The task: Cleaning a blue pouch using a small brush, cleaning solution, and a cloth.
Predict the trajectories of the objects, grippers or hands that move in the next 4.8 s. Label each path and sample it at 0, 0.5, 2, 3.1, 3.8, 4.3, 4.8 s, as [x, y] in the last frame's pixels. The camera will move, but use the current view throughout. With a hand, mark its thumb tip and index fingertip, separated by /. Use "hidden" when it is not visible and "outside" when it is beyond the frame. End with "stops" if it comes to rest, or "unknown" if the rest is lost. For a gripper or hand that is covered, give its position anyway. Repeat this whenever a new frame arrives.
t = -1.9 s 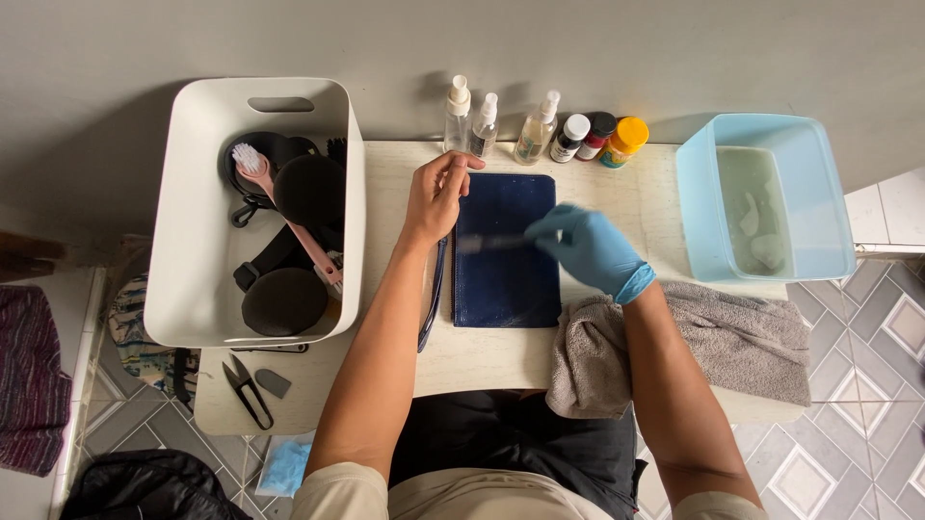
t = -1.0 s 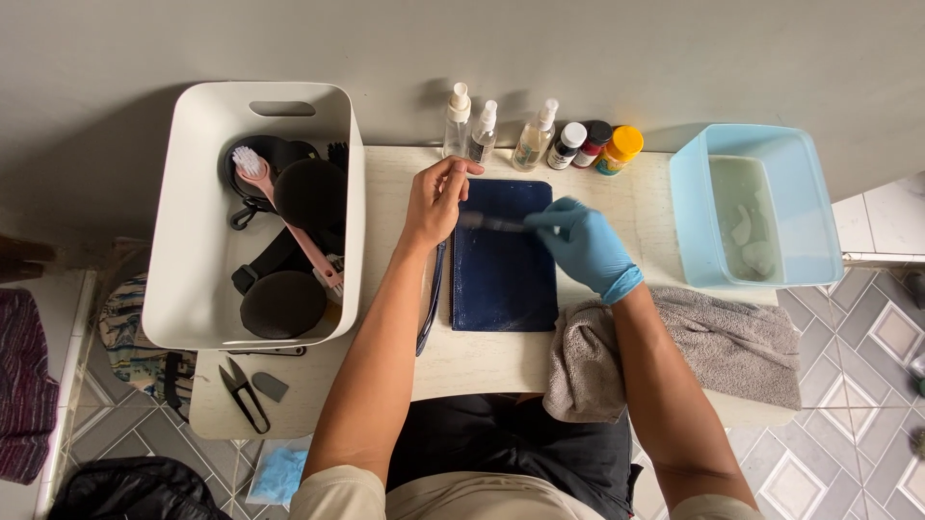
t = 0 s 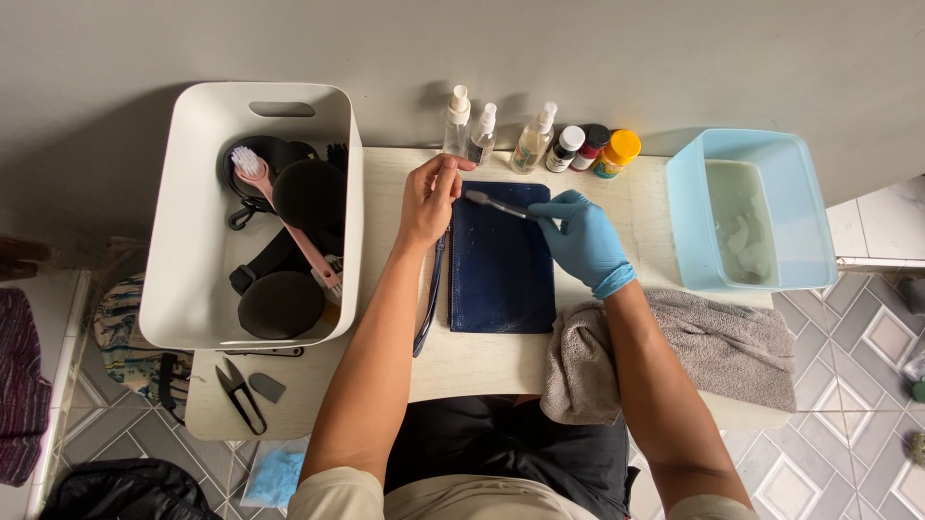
clear-handled toothbrush: [516, 211] [525, 220] [503, 239] [726, 204] [556, 224] [550, 227] [576, 209]
right hand: [538, 227]/[522, 214] [554, 226]/[540, 216] [533, 236]/[519, 227] [750, 221]/[737, 200] [587, 218]/[580, 210] [567, 232]/[561, 223] [596, 222]/[588, 212]

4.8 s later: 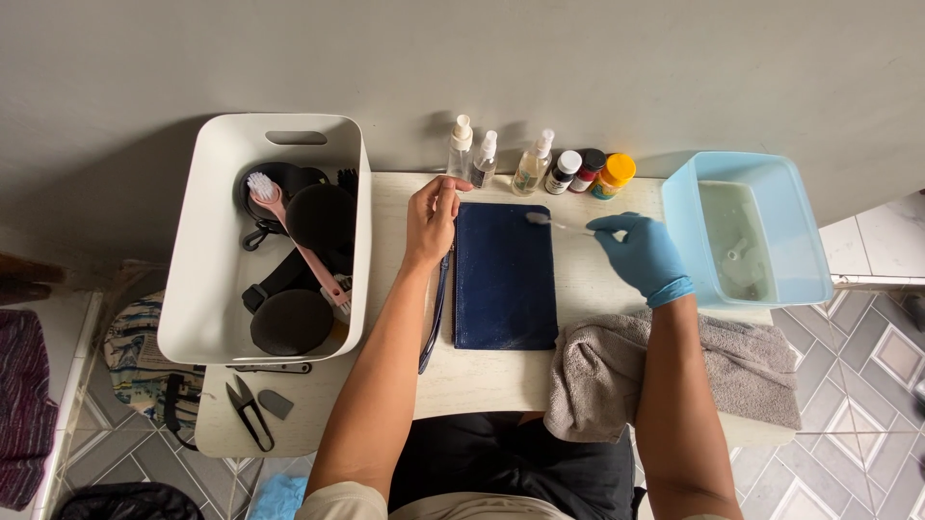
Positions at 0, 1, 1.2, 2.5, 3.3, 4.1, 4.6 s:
clear-handled toothbrush: [575, 228] [566, 251] [575, 225] [553, 224] [529, 244] [527, 240] [536, 234]
right hand: [594, 240]/[587, 231] [588, 253]/[581, 243] [592, 233]/[587, 224] [566, 235]/[564, 226] [553, 246]/[547, 236] stops

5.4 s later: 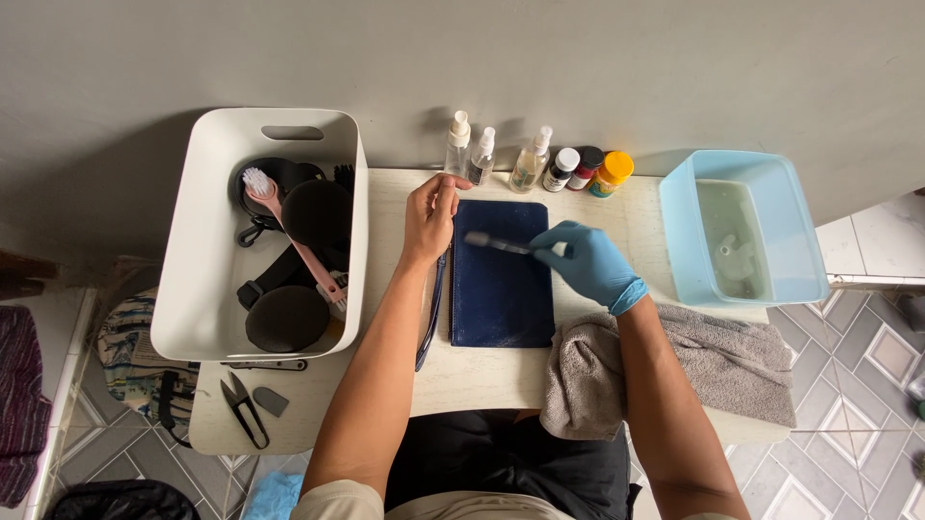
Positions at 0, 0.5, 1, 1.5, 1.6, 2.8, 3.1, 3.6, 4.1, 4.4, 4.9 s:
clear-handled toothbrush: [516, 248] [561, 232] [570, 248] [580, 249] [580, 251] [583, 252] [587, 247] [577, 227] [577, 227] [569, 229] [564, 250]
right hand: [538, 250]/[533, 241] [583, 239]/[580, 230] [592, 243]/[589, 236] [598, 247]/[598, 240] [597, 247]/[597, 241] [602, 247]/[601, 243] [609, 242]/[605, 236] [596, 235]/[593, 228] [595, 233]/[594, 227] [589, 235]/[590, 228] [583, 248]/[585, 243]

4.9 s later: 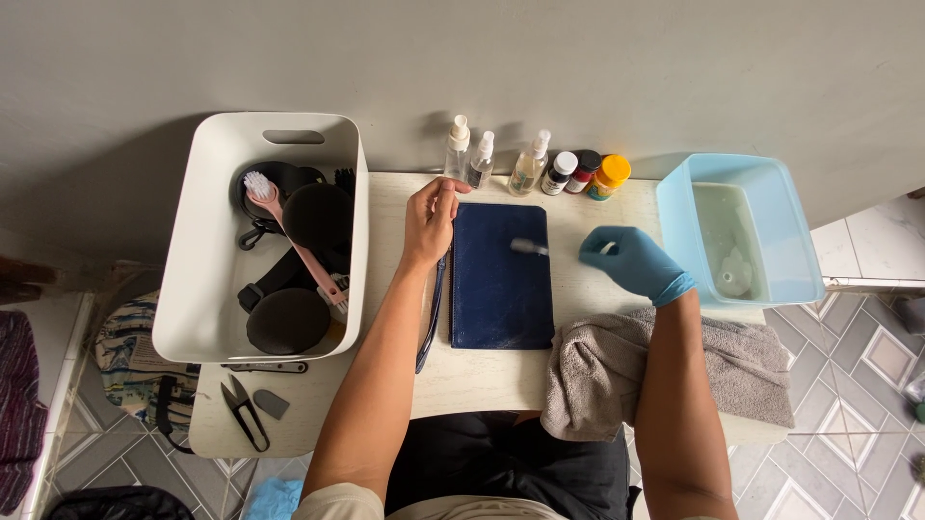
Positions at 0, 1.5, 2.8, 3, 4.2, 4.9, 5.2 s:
clear-handled toothbrush: [562, 253] [590, 240] [559, 246] [571, 224] [540, 252] [533, 255] [538, 249]
right hand: [582, 250]/[583, 245] [612, 243]/[610, 236] [577, 249]/[579, 241] [588, 231]/[590, 224] [562, 248]/[561, 238] stops

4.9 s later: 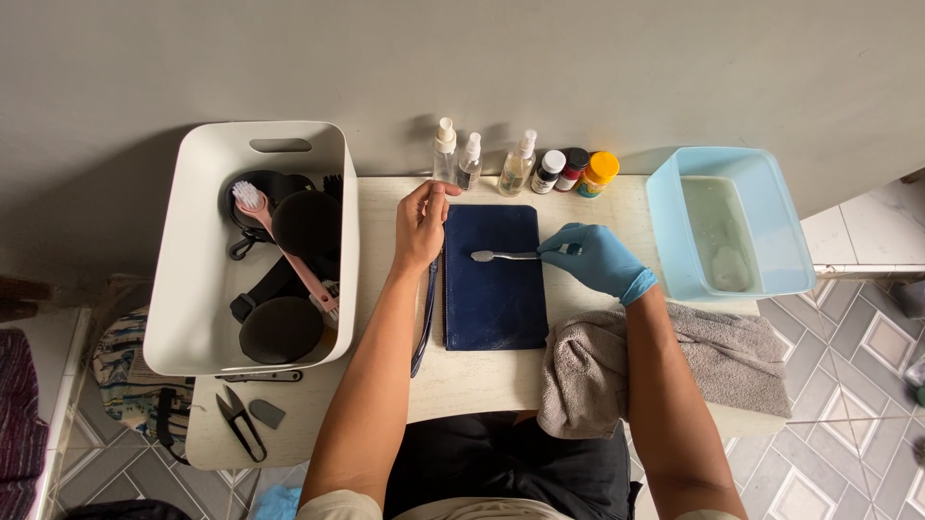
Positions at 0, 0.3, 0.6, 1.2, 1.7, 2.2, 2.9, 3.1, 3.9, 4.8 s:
clear-handled toothbrush: [525, 256] [530, 249] [539, 233] [538, 229] [517, 261] [530, 228] [529, 227] [507, 258] [511, 231] [513, 226]
right hand: [545, 250]/[544, 241] [548, 247]/[546, 239] [564, 241]/[556, 231] [565, 244]/[552, 231] [546, 257]/[531, 246] [554, 244]/[545, 230] [553, 243]/[544, 231] [534, 256]/[526, 248] [534, 246]/[525, 237] [533, 243]/[523, 232]

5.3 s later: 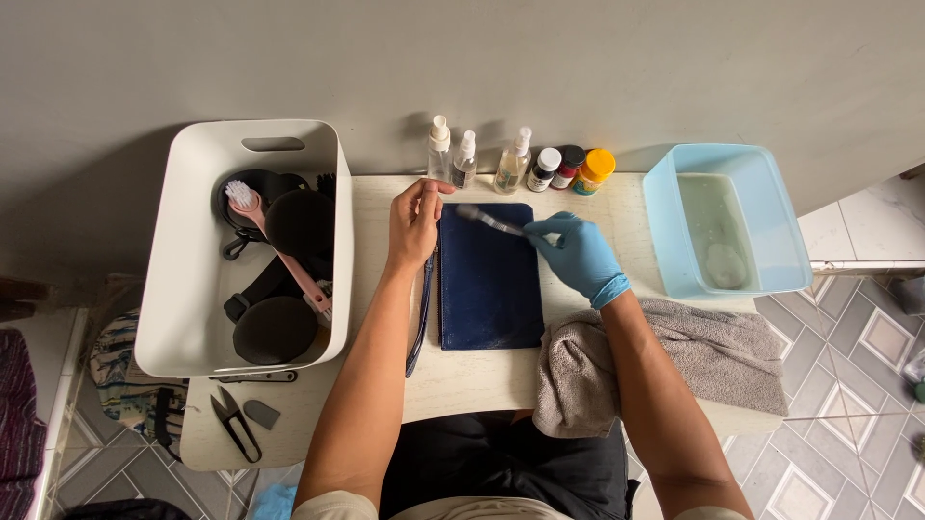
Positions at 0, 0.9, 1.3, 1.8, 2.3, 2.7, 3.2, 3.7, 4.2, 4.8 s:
clear-handled toothbrush: [507, 228] [499, 256] [516, 238] [529, 245] [527, 270] [531, 243] [522, 275] [533, 256] [544, 250] [557, 242]
left hand: [431, 183]/[454, 194] [431, 184]/[454, 194] [431, 184]/[454, 195] [432, 185]/[454, 195] [462, 208]/[467, 203] [456, 202]/[462, 200] stops
right hand: [533, 242]/[524, 229] [528, 255]/[518, 245] [544, 248]/[535, 238] [561, 248]/[552, 239] [558, 261]/[550, 253] [564, 248]/[555, 238] [552, 260]/[545, 253] [562, 260]/[560, 250] [576, 254]/[571, 244] [590, 249]/[582, 235]

